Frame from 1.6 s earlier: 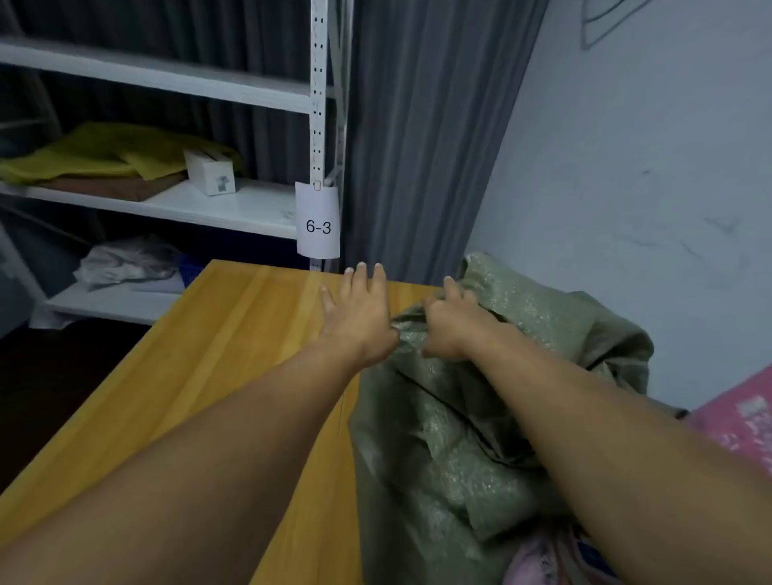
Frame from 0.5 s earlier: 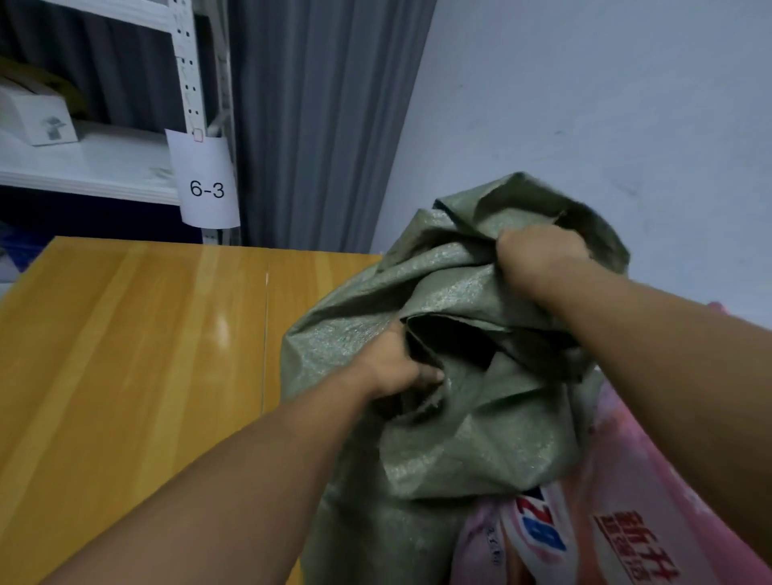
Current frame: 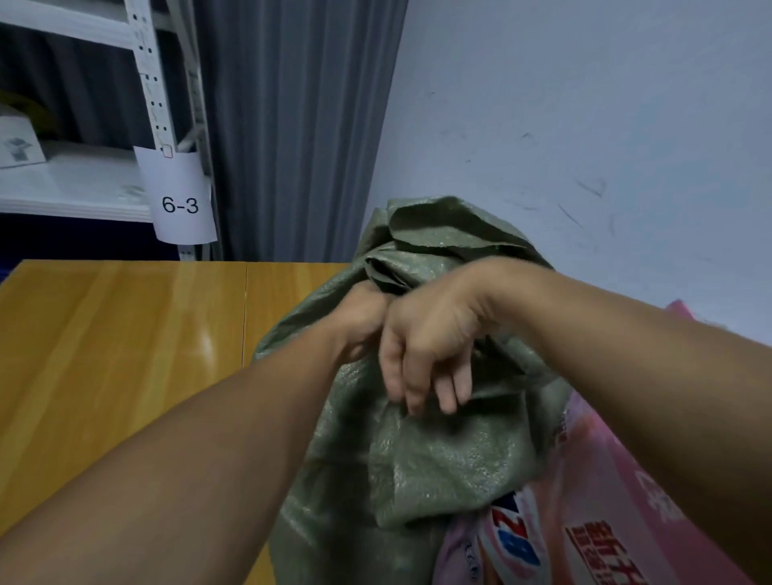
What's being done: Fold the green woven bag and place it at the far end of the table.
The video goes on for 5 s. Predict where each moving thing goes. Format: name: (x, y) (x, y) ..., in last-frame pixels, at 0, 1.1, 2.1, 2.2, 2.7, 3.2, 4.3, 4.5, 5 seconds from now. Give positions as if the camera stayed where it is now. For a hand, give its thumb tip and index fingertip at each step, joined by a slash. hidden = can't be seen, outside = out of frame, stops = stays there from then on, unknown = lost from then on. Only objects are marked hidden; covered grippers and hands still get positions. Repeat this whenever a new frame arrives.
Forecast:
green woven bag: (422, 428) (415, 363) (398, 381) (388, 380) (362, 398) (376, 398) (387, 404) (386, 400) (379, 390)
left hand: (408, 315)/(418, 306) (400, 364)/(367, 312) (299, 338)/(309, 345) (276, 362)/(280, 370) (300, 395)/(232, 330) (303, 364)/(293, 369) (312, 378)/(307, 376) (312, 379)/(312, 384) (281, 344)/(276, 362)
right hand: (421, 398)/(401, 397) (482, 271)/(472, 243) (368, 343)/(361, 346) (359, 328)/(349, 332) (316, 336)/(297, 339) (352, 369)/(338, 346) (521, 480)/(515, 450) (524, 463)/(517, 442) (483, 405)/(473, 393)

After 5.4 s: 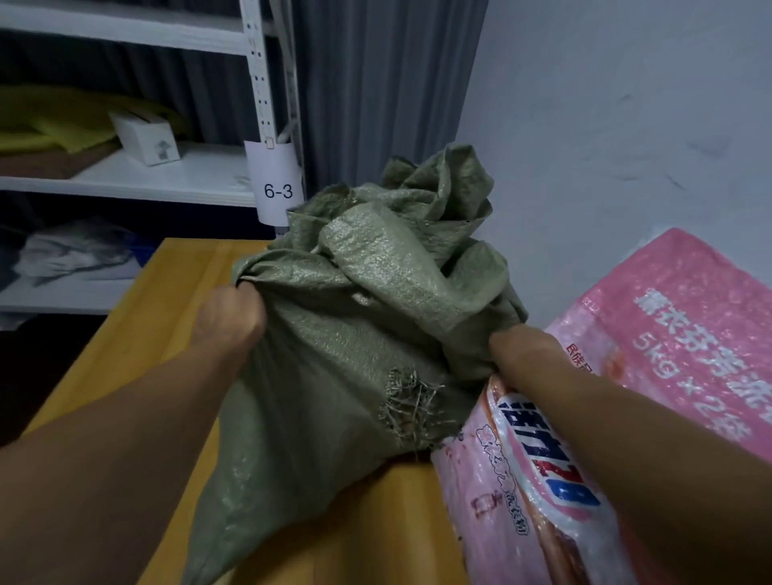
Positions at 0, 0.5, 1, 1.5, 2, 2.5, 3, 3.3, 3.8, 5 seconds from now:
green woven bag: (356, 338) (339, 375) (355, 384) (320, 405) (286, 394) (229, 404) (133, 453) (121, 453) (245, 491) (262, 443)
left hand: (236, 283)/(236, 303) (256, 322)/(253, 339) (281, 346)/(274, 356) (253, 357)/(253, 365) (173, 380)/(185, 375) (95, 397)/(138, 427) outside outside (58, 265)/(55, 271) (173, 460)/(172, 412)
right hand: (506, 360)/(505, 349) (547, 380)/(541, 360) (485, 315)/(491, 326) (262, 380)/(243, 344) (253, 382)/(252, 367) (184, 327)/(159, 338) (140, 289)/(123, 280) (197, 234)/(204, 228) (303, 286)/(296, 299) (413, 300)/(421, 292)

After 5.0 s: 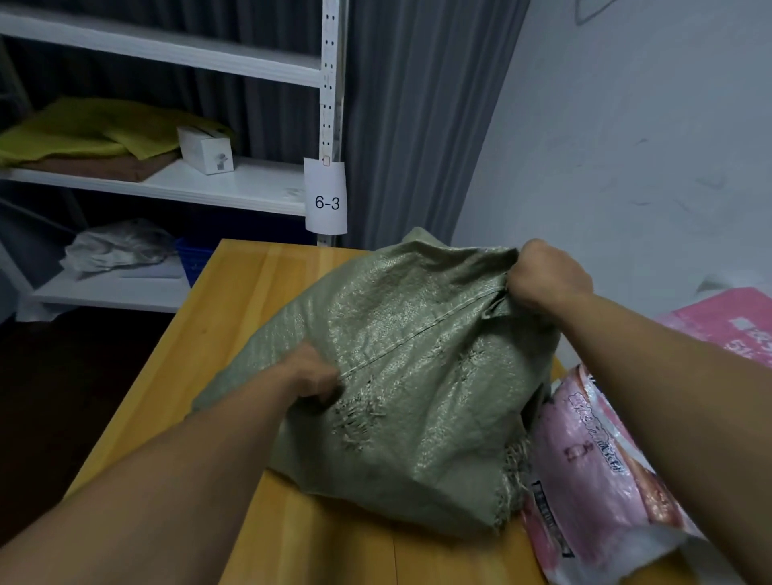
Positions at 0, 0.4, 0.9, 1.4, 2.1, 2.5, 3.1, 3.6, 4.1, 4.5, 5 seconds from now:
green woven bag: (404, 374) (396, 379) (400, 352) (437, 347) (498, 336) (505, 344) (488, 322) (477, 318) (485, 295) (483, 274) (491, 266)
left hand: (328, 389)/(314, 359) (302, 373)/(305, 379) (366, 197)/(366, 215) (431, 215)/(419, 200) (492, 238)/(460, 259) (498, 261)/(493, 258) (540, 211)/(540, 213) (476, 171)/(460, 169) (404, 118)/(411, 118) (436, 105)/(444, 105) (495, 82)/(501, 80)
right hand: (529, 270)/(528, 267) (498, 282)/(486, 280) (390, 306)/(414, 245) (455, 207)/(453, 222) (494, 209)/(523, 200) (474, 232)/(477, 232) (499, 272)/(490, 250) (511, 236)/(508, 240) (557, 202)/(551, 201) (561, 161)/(553, 165) (554, 116)/(558, 131)

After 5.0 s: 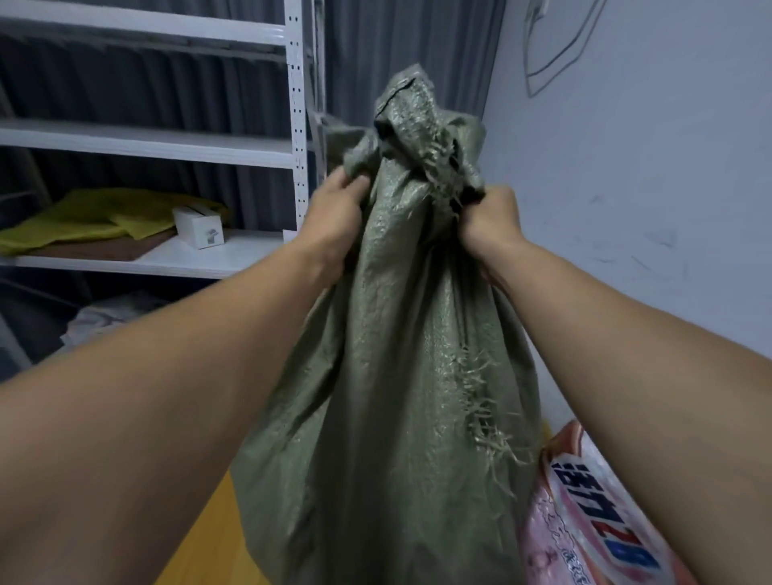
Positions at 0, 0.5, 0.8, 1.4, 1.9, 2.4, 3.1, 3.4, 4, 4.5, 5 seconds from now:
green woven bag: (398, 356) (392, 397) (398, 372) (383, 395) (396, 425) (378, 442) (332, 454) (317, 451) (297, 446) (263, 458) (231, 475)
left hand: (372, 180)/(385, 175) (404, 276)/(398, 250) (401, 181)/(391, 181) (402, 319)/(394, 299) (389, 352)/(387, 350) (352, 361)/(353, 367) (323, 342)/(327, 349) (306, 379)/(313, 369) (283, 360)/(275, 344) (230, 328)/(227, 328) (240, 351)/(253, 357)
right hand: (449, 202)/(451, 217) (410, 283)/(408, 264) (373, 303)/(376, 272) (388, 288)/(394, 287) (378, 297)/(388, 301) (374, 439)/(367, 394) (318, 397)/(313, 391) (314, 368)/(315, 364) (268, 347)/(286, 327) (222, 445)/(260, 378) (202, 431)/(212, 389)

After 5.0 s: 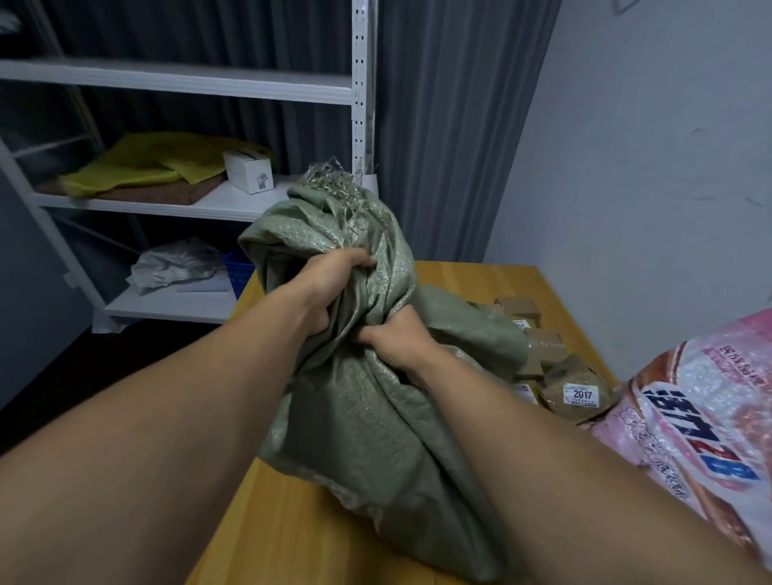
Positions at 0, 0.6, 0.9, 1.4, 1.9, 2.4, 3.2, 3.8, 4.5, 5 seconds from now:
green woven bag: (374, 374) (454, 333) (483, 333) (526, 291) (519, 272) (505, 267) (507, 261) (518, 236) (449, 244) (452, 220)
left hand: (380, 264)/(381, 273) (456, 274)/(423, 259) (470, 268)/(442, 270) (508, 211)/(485, 229) (505, 225)/(476, 210) (458, 201)/(446, 189) (467, 193)/(460, 182) (584, 111)/(552, 93) (458, 71)/(452, 67) (466, 98)/(476, 80)
right hand: (345, 335)/(347, 300) (487, 228)/(495, 224) (543, 214)/(548, 204) (592, 160)/(596, 155) (591, 142)/(591, 142) (565, 122)/(565, 114) (574, 92)/(585, 90) (573, 5)/(573, 9) (601, 18)/outside (545, 107)/outside

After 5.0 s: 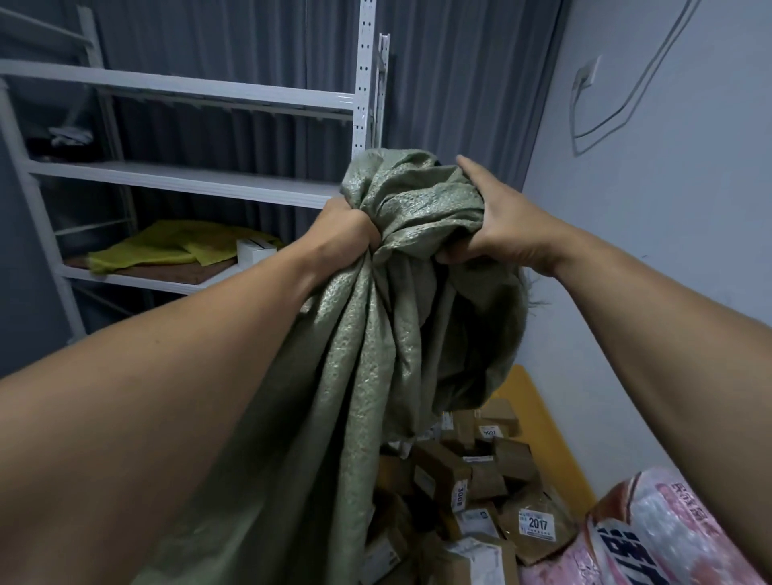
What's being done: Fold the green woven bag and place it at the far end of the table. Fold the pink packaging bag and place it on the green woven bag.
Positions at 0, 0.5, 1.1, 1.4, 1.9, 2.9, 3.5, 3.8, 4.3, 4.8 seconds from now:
green woven bag: (362, 344) (395, 347) (405, 335) (388, 313) (332, 263) (302, 306) (311, 349) (307, 346) stops
left hand: (372, 247)/(380, 235) (426, 201)/(419, 177) (479, 338)/(434, 254) (427, 272)/(397, 215) (343, 250)/(336, 210) (281, 325)/(278, 292) (275, 360)/(276, 332) (275, 359)/(271, 332) (326, 334)/(310, 305) (425, 396)/(413, 352)
right hand: (437, 258)/(457, 156) (459, 220)/(465, 196) (483, 225)/(473, 229) (438, 211)/(419, 210) (350, 234)/(330, 248) (309, 298)/(301, 310) (320, 341)/(325, 359) (317, 334)/(319, 350) (352, 324)/(350, 337) (479, 369)/(475, 370)

